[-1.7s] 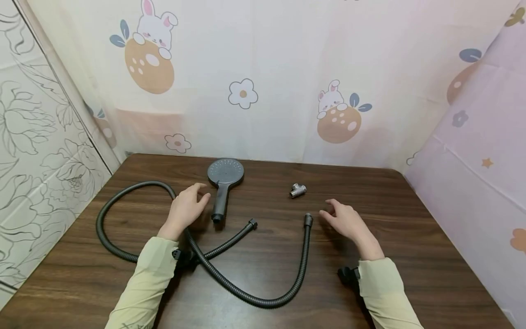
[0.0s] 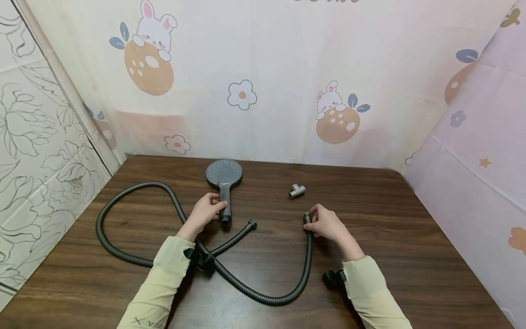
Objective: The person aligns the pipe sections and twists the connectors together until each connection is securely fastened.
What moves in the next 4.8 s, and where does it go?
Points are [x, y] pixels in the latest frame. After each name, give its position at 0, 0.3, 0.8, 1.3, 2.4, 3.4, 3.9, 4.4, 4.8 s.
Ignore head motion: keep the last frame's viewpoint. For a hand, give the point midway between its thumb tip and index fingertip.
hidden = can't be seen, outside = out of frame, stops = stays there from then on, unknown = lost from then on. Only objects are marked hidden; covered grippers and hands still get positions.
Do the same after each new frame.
gray handheld shower head: [224, 186] [224, 186] [225, 185] [226, 185] [228, 185] [224, 178] [226, 173] stops
left hand: [230, 198] [229, 198] [232, 198] [235, 198] [239, 196] [234, 191] [238, 187] [238, 184] [237, 182]
right hand: [316, 221] [315, 218] [313, 213] [312, 208] [305, 207] [292, 210] [287, 211] [283, 208] [278, 209]

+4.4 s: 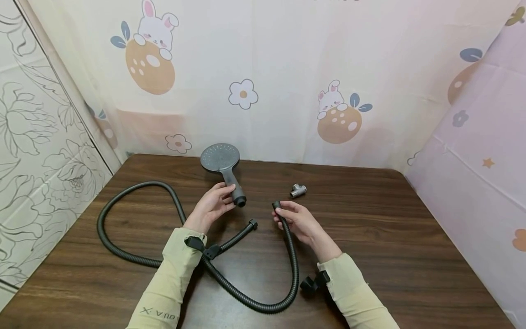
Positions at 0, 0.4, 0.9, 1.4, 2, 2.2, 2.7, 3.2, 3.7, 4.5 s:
gray handheld shower head: [225, 170] [225, 169] [226, 166] [223, 164] [223, 162] [224, 161] [223, 161] [225, 159] stops
left hand: [238, 184] [238, 182] [241, 180] [240, 180] [242, 178] [242, 177] stops
right hand: [284, 208] [279, 209] [273, 209] [273, 207] [273, 208] [273, 207] stops

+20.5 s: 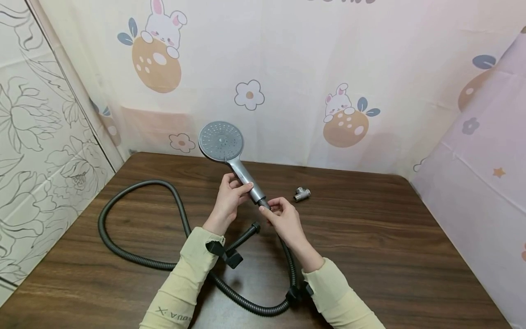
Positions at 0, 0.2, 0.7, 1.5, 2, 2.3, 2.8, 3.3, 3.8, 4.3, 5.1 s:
gray handheld shower head: [233, 159] [233, 159] [232, 159] [233, 160] [234, 159] [235, 160] [234, 167] [236, 173] [238, 177] [240, 181] [240, 185]
left hand: [253, 179] [253, 179] [253, 179] [253, 179] [253, 179] [253, 180] [253, 185] [254, 191] [255, 195] [256, 197] [257, 200]
right hand: [271, 207] [271, 207] [271, 206] [271, 208] [270, 210] [270, 210] [271, 213] [275, 217] [277, 218] stops

